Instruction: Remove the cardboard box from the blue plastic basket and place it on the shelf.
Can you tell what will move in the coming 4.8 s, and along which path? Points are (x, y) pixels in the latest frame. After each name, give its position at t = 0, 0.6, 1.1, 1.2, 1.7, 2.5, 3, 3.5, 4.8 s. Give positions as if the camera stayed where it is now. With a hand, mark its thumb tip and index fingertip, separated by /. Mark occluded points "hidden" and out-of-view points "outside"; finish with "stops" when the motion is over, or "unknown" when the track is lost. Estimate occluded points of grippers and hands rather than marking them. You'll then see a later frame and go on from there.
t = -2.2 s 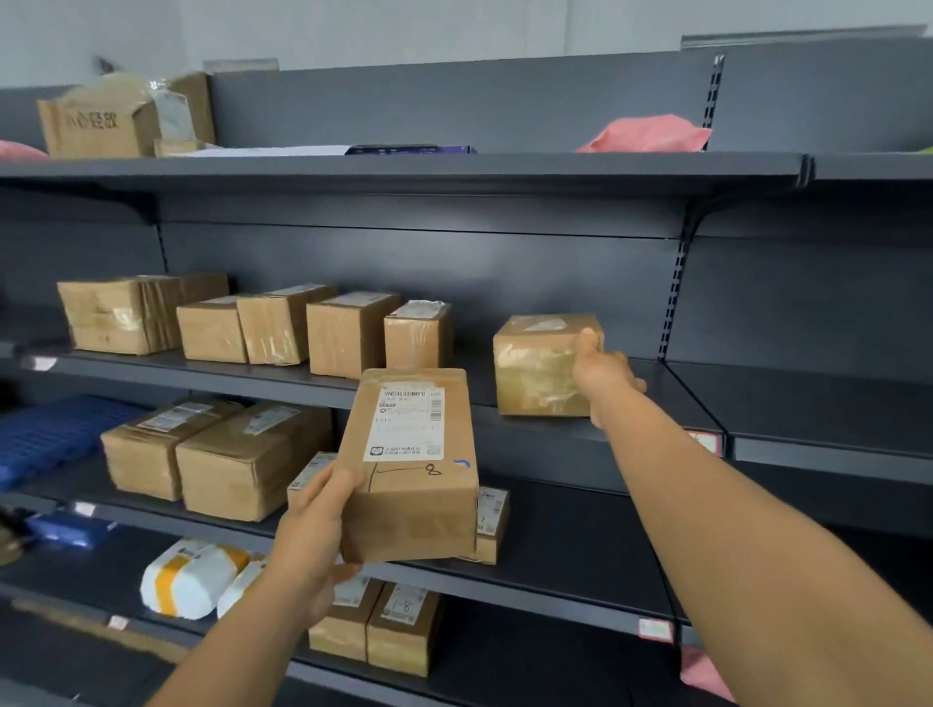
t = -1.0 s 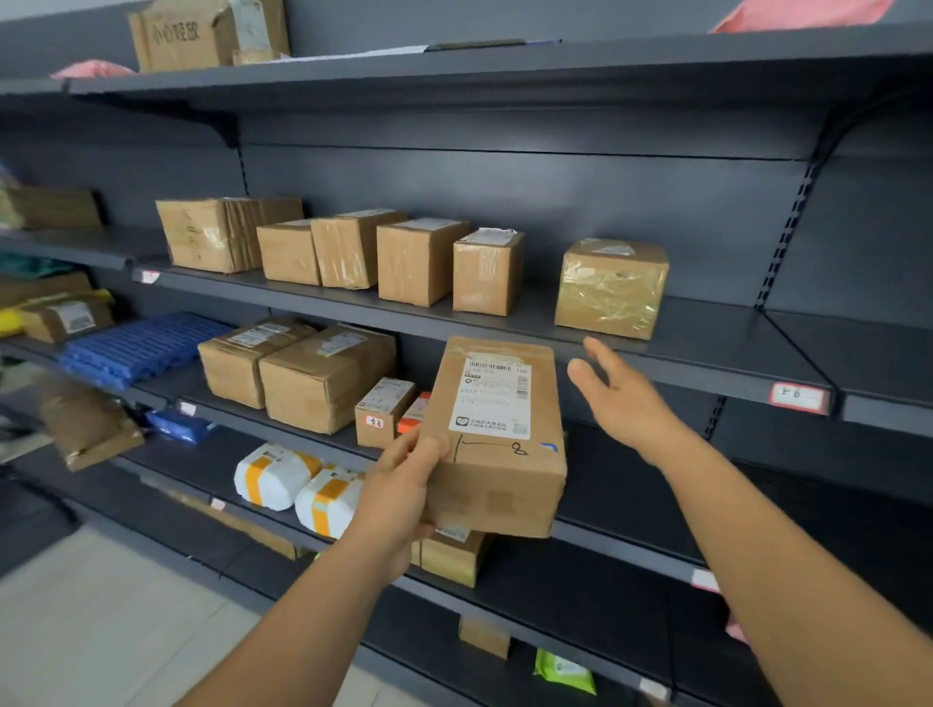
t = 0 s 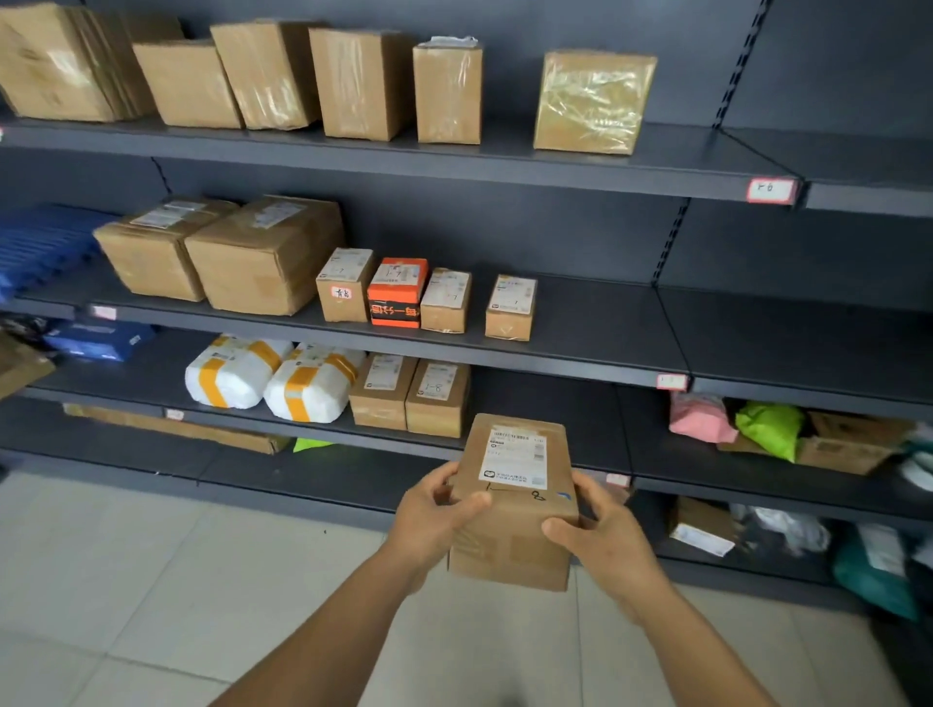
cardboard box with white label and small blue sticker: (513, 499) (511, 429) (503, 410) stops
left hand: (491, 495)/(474, 460) (500, 437)/(493, 424) (484, 425)/(485, 409) (487, 426)/(485, 405) (511, 453)/(510, 416) outside/(846, 687) unknown
right hand: (544, 528)/(555, 471) (527, 451)/(540, 422) (514, 426)/(524, 402) (513, 429)/(525, 401) (527, 471)/(547, 427) outside unknown

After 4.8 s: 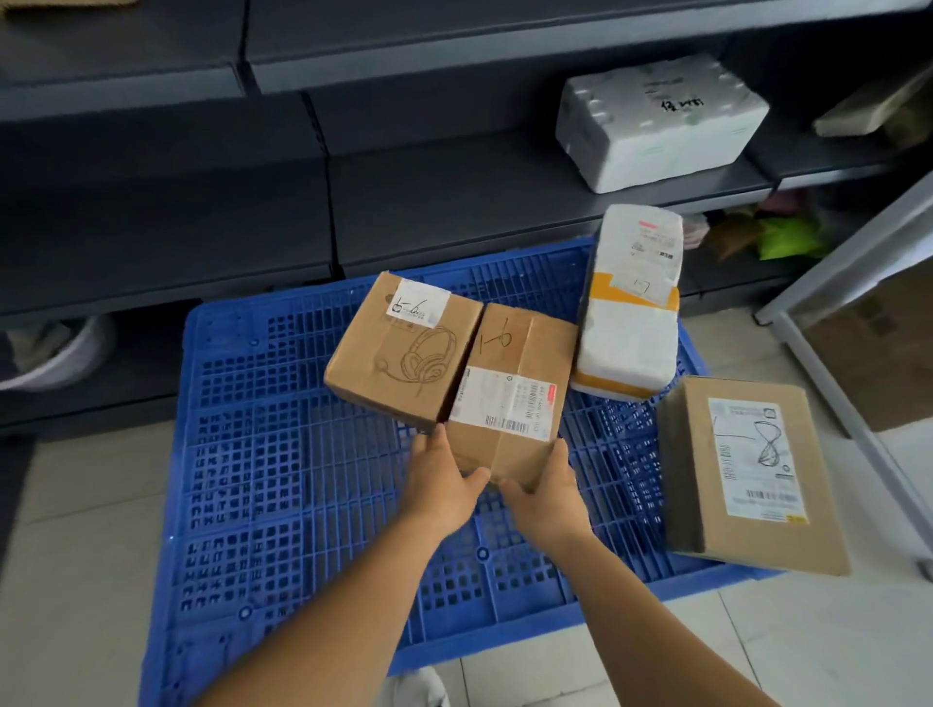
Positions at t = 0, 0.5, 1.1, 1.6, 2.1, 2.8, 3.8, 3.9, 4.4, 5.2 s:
long cardboard box with red-marked label: (512, 394) (526, 454) outside hidden hidden hidden hidden hidden hidden hidden
left hand: (485, 465)/(441, 423) (518, 560)/(475, 504) outside unknown
right hand: (504, 478)/(550, 439) (549, 555)/(592, 471) outside/(331, 649) unknown

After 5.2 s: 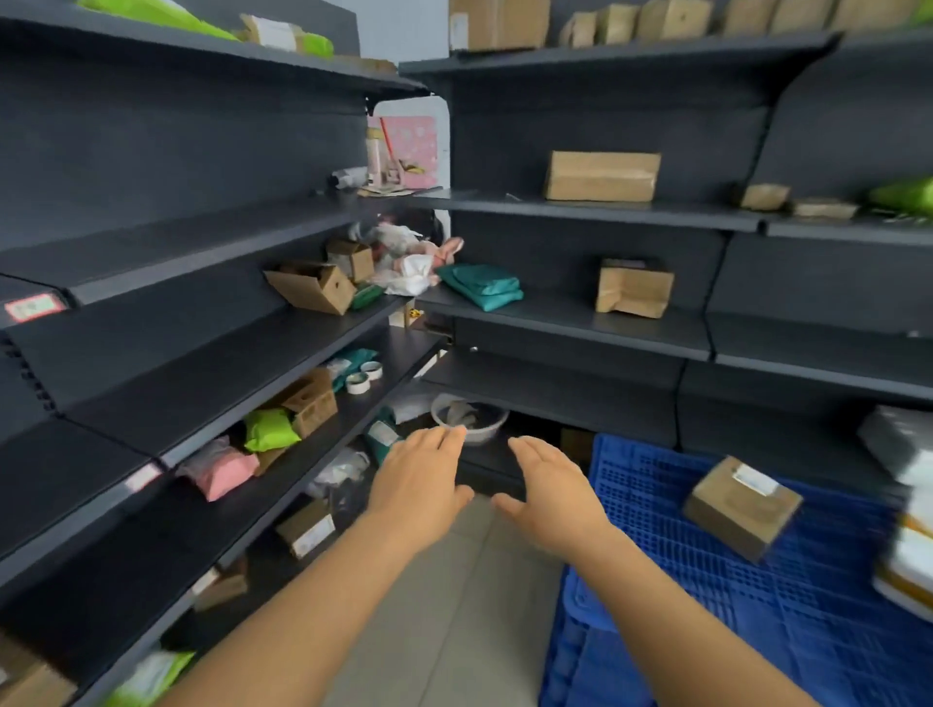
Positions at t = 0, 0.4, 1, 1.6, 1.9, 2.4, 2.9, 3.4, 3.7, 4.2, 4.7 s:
cardboard box with headset drawing: (744, 506) (744, 506) (744, 506) (744, 506) (751, 506) (741, 513) (721, 453) (625, 400) (504, 410) (274, 372) (90, 238)
left hand: (479, 475)/(466, 411) (696, 540)/(675, 473) (815, 568)/(788, 514) (734, 503)/(717, 464) (728, 513)/(707, 468) (731, 523)/(700, 481) (732, 481)/(688, 442) (648, 443)/(592, 407) (532, 464)/(465, 429) (268, 433)/(159, 391) (52, 271)/outside
right hand: (490, 488)/(509, 426) (721, 547)/(736, 487) (868, 594)/(881, 553) (776, 521)/(805, 500) (754, 527)/(795, 510) (750, 538)/(780, 519) (757, 487)/(780, 450) (679, 437)/(676, 378) (559, 454)/(556, 382) (334, 410)/(342, 328) (144, 248)/(151, 201)

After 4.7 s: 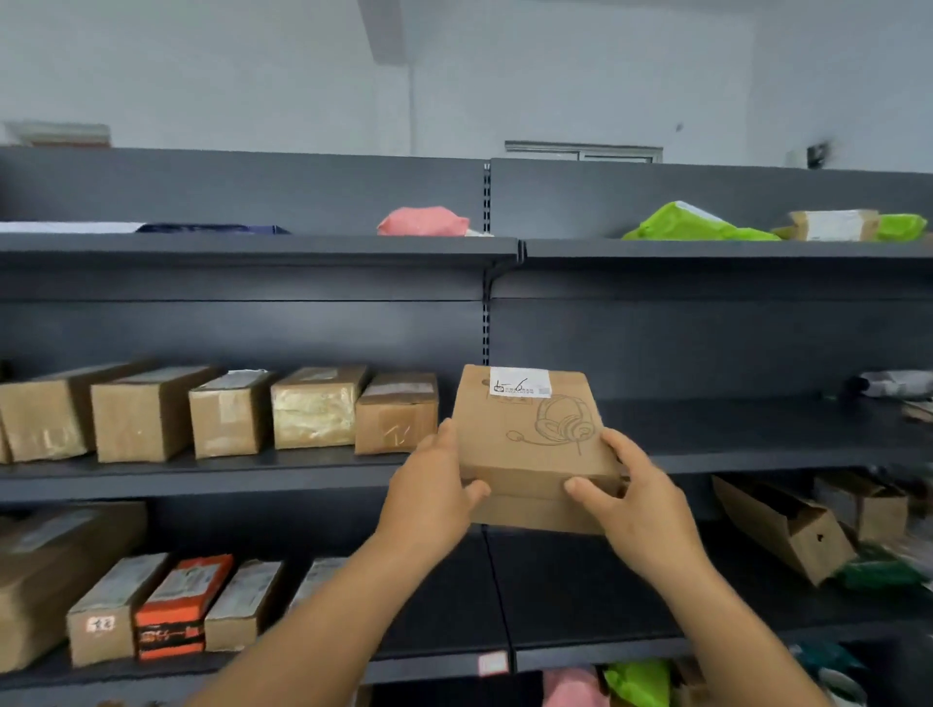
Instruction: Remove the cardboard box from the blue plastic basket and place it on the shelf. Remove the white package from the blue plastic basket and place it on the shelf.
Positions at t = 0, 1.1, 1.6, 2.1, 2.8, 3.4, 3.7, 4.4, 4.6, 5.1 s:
cardboard box with headset drawing: (532, 446) (487, 403) (485, 412) stops
left hand: (487, 474)/(468, 426) (482, 422)/(484, 380) (539, 549)/(537, 478) outside unknown
right hand: (569, 474)/(601, 419) (512, 428)/(532, 377) (547, 554)/(587, 476) outside unknown

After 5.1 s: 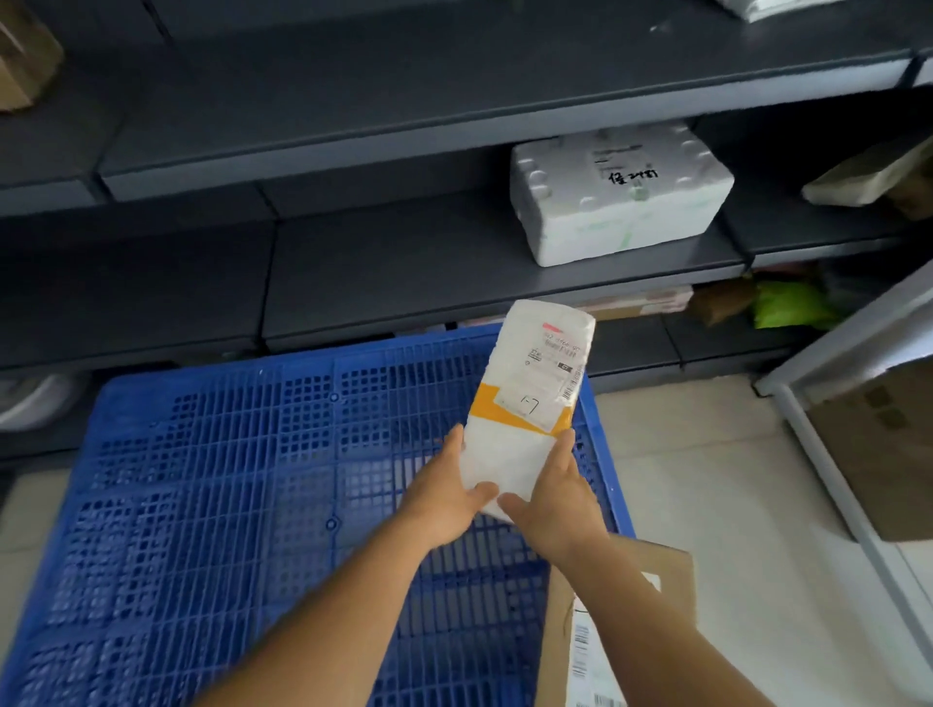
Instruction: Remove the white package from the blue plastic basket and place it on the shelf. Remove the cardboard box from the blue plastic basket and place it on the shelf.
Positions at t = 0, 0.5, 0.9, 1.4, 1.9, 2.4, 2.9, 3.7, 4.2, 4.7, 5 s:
white foam package with orange tape: (525, 407) (415, 399) outside hidden hidden hidden hidden hidden hidden hidden hidden
left hand: (495, 480)/(461, 419) (398, 513)/(362, 448) outside unknown
right hand: (499, 494)/(559, 425) (414, 517)/(459, 406) outside unknown

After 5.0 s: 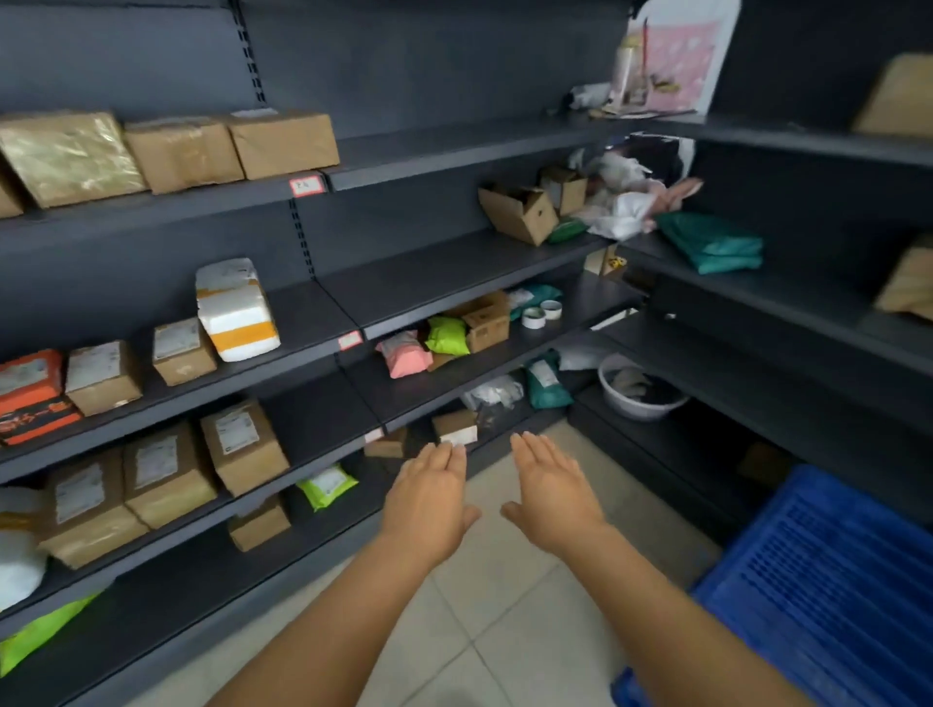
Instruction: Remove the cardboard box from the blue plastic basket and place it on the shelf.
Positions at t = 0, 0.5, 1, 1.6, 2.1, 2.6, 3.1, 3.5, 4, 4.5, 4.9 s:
cardboard box with large handwritten 8 on label: hidden outside outside outside outside outside outside (657, 616) (394, 556) (351, 457) (332, 430)
left hand: (484, 495)/(459, 428) outside/(798, 625) outside outside outside outside outside outside/(626, 612) (386, 634)/(358, 553) (347, 483)/(335, 446) (331, 449)/(318, 422)
right hand: (499, 492)/(517, 420) outside/(898, 670) outside outside outside outside outside outside/(711, 619) (410, 627)/(423, 528) (366, 475)/(358, 434) (342, 443)/(339, 413)

